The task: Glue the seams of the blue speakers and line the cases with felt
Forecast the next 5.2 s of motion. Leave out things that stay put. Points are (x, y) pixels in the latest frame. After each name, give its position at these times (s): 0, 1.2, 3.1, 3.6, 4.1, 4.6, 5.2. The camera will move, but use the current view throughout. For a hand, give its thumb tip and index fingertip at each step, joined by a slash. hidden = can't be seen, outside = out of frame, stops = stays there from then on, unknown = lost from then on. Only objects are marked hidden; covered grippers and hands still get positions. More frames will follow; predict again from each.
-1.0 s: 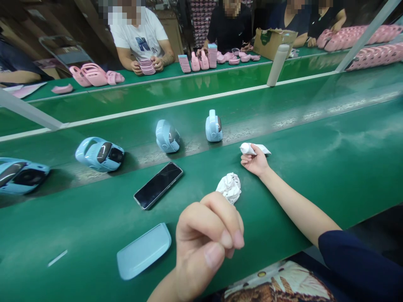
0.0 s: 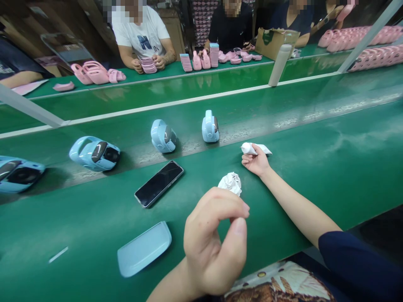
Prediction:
white glue tube: (255, 149) (255, 149) (255, 151) (256, 150) (255, 151) (273, 190) (252, 231)
left hand: (238, 220)/(253, 221) (213, 202)/(237, 223) unknown
right hand: (250, 144)/(249, 149) (250, 143)/(250, 149) (252, 145)/(253, 153) (254, 144)/(254, 158) (251, 144)/(253, 155) (257, 192)/(249, 192) (232, 221)/(229, 212)

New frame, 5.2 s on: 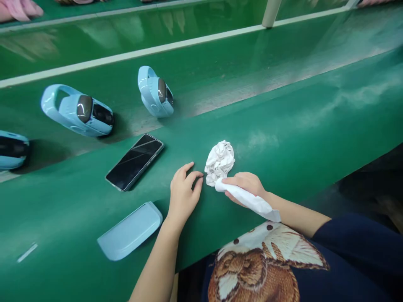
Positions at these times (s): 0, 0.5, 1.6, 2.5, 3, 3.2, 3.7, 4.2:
white glue tube: (248, 199) (254, 192) (263, 183) (265, 166) (269, 161) (278, 147) (252, 149) (263, 145)
left hand: (201, 177)/(203, 177) (206, 178)/(208, 182) (214, 182)/(214, 184) (219, 186)/(220, 182) (213, 183)/(216, 187) (204, 177)/(203, 179) (183, 191)/(185, 186) (127, 272)/(105, 276)
right hand: (226, 191)/(222, 183) (227, 186)/(222, 179) (233, 183)/(228, 178) (239, 173)/(233, 171) (247, 163)/(242, 163) (263, 144)/(258, 150) (257, 152)/(250, 154) (246, 181)/(246, 181)

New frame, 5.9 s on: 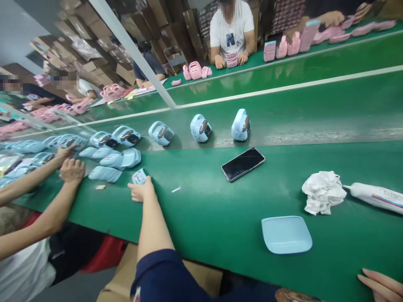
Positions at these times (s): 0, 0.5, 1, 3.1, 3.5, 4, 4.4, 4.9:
stack of blue Mickey covers: hidden (132, 177) (182, 163) (402, 295) (342, 232) (369, 269) (344, 268) (377, 289)

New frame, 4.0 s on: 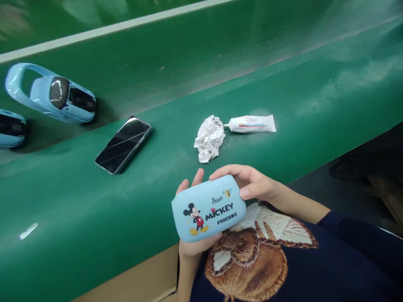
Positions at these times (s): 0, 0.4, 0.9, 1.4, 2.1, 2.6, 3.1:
stack of blue Mickey covers: (208, 208) (201, 215) (213, 220) (218, 227) (188, 231) (215, 223) (198, 225)
blue Mickey cover: hidden hidden hidden hidden (227, 178) (223, 189) (223, 189)
left hand: (222, 235)/(187, 186) (223, 234)/(182, 198) (241, 238)/(201, 203) (241, 253)/(201, 204) (193, 271)/(171, 209) (247, 241)/(207, 205) (227, 252)/(188, 204)
right hand: (240, 197)/(211, 179) (232, 210)/(214, 175) (235, 230)/(213, 189) (245, 238)/(221, 193) (235, 199)/(226, 173) (234, 226)/(212, 193) (239, 217)/(225, 174)

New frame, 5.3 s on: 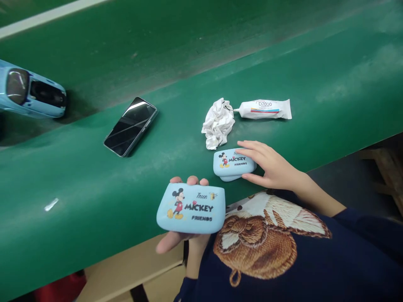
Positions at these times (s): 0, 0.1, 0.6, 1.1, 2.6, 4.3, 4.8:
stack of blue Mickey covers: hidden (197, 206) (225, 201) (219, 201) (197, 220) hidden (195, 212)
blue Mickey cover: hidden hidden hidden hidden (237, 157) (253, 154) (256, 156)
right hand: (244, 177)/(236, 154) (243, 181)/(234, 154) (238, 217)/(219, 174) (241, 218)/(225, 177) (244, 179)/(239, 147) (262, 177)/(252, 143) (276, 177)/(253, 148)

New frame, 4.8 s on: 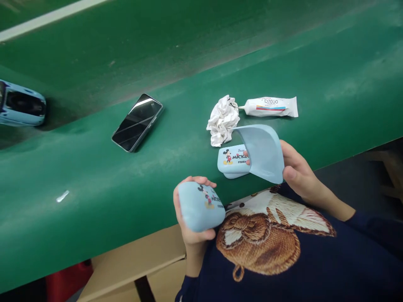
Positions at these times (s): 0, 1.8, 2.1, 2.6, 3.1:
stack of blue Mickey covers: (200, 206) (170, 232) (161, 234) (167, 211) (175, 185)
blue Mickey cover: (262, 152) (228, 196) (224, 195) (213, 184) (204, 184)
left hand: (214, 233)/(188, 184) (204, 245)/(132, 245) (198, 241)/(129, 245) (182, 217)/(141, 205) (186, 189)/(169, 175)
right hand: (282, 173)/(259, 144) (230, 197)/(224, 197) (226, 197)/(221, 196) (218, 195)/(214, 193) (208, 199)/(207, 195)

